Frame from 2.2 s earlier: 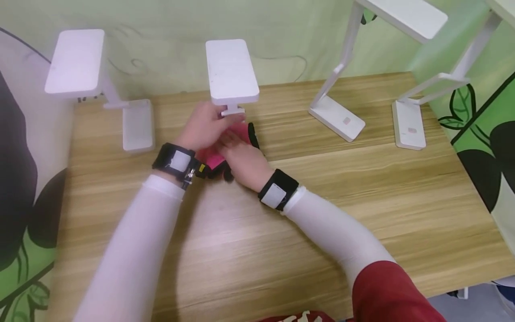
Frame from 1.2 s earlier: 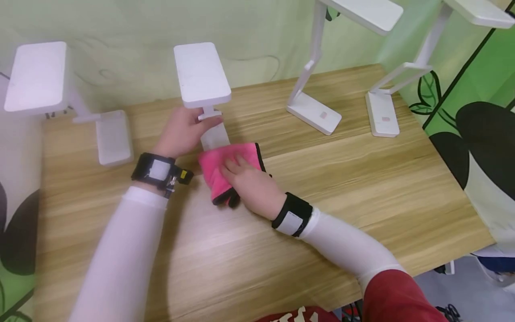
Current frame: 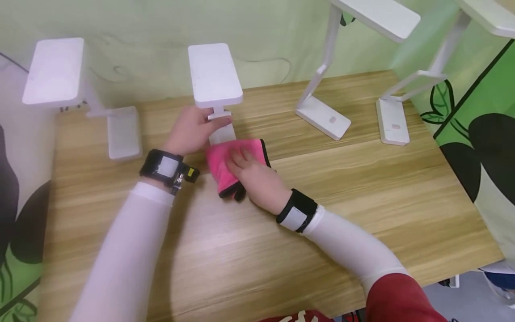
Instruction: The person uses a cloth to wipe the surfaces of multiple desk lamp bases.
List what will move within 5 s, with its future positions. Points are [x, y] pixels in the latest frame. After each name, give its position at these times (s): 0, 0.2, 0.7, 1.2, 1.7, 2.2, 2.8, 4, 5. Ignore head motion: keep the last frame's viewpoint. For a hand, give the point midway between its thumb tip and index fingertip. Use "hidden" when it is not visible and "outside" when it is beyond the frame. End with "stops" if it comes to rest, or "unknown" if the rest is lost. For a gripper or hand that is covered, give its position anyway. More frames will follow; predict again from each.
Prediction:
pink cloth with black trim: [235, 164] [227, 167] [221, 144] [238, 166] [238, 163] [245, 160] [248, 160] hidden hidden
white folding desk lamp: [219, 113] [219, 113] [219, 113] [219, 113] [215, 110] [174, 89] [165, 85] stops
left hand: [231, 117] [231, 116] [230, 121] [232, 118] [227, 114] [192, 100] [182, 94] [229, 128] unknown
right hand: [234, 165] [225, 169] [217, 146] [235, 167] [239, 161] [252, 156] [254, 155] [234, 134] unknown

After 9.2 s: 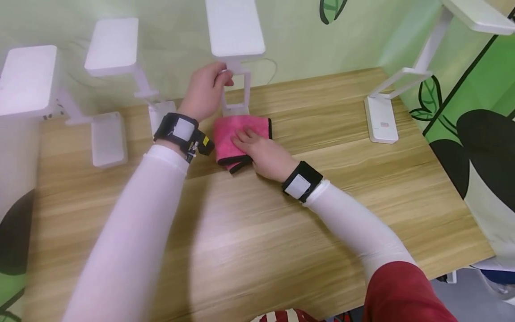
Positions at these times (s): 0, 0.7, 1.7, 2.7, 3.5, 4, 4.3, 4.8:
pink cloth with black trim: [241, 140] [239, 127] [234, 128] [232, 149] [252, 145] [235, 141] [235, 127] [254, 153]
right hand: [242, 147] [242, 133] [236, 132] [229, 151] [255, 146] [233, 144] [238, 132] [257, 153]

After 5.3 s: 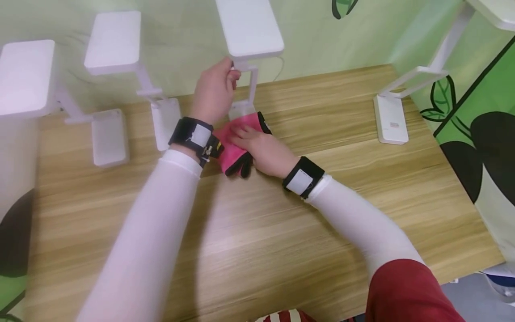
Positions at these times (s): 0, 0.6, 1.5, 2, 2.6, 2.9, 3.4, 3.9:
pink cloth with black trim: [240, 142] [250, 130] [238, 130] [254, 131] [242, 146] [240, 126] [251, 157] [251, 156]
right hand: [241, 146] [255, 134] [240, 135] [257, 133] [241, 148] [241, 129] [254, 158] [256, 157]

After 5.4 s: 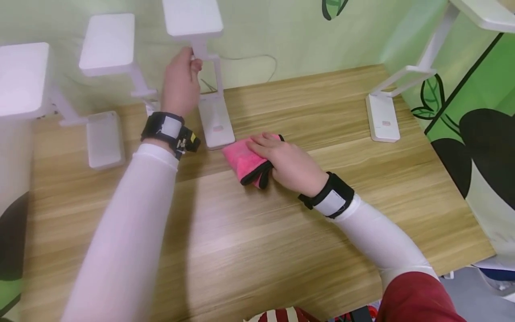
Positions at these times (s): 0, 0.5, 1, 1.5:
pink cloth with black trim: [250, 157] [252, 133] [241, 123] [240, 119]
left hand: [199, 64] [226, 95] [239, 115] [231, 118]
right hand: [259, 151] [260, 130] [246, 128] [294, 109]

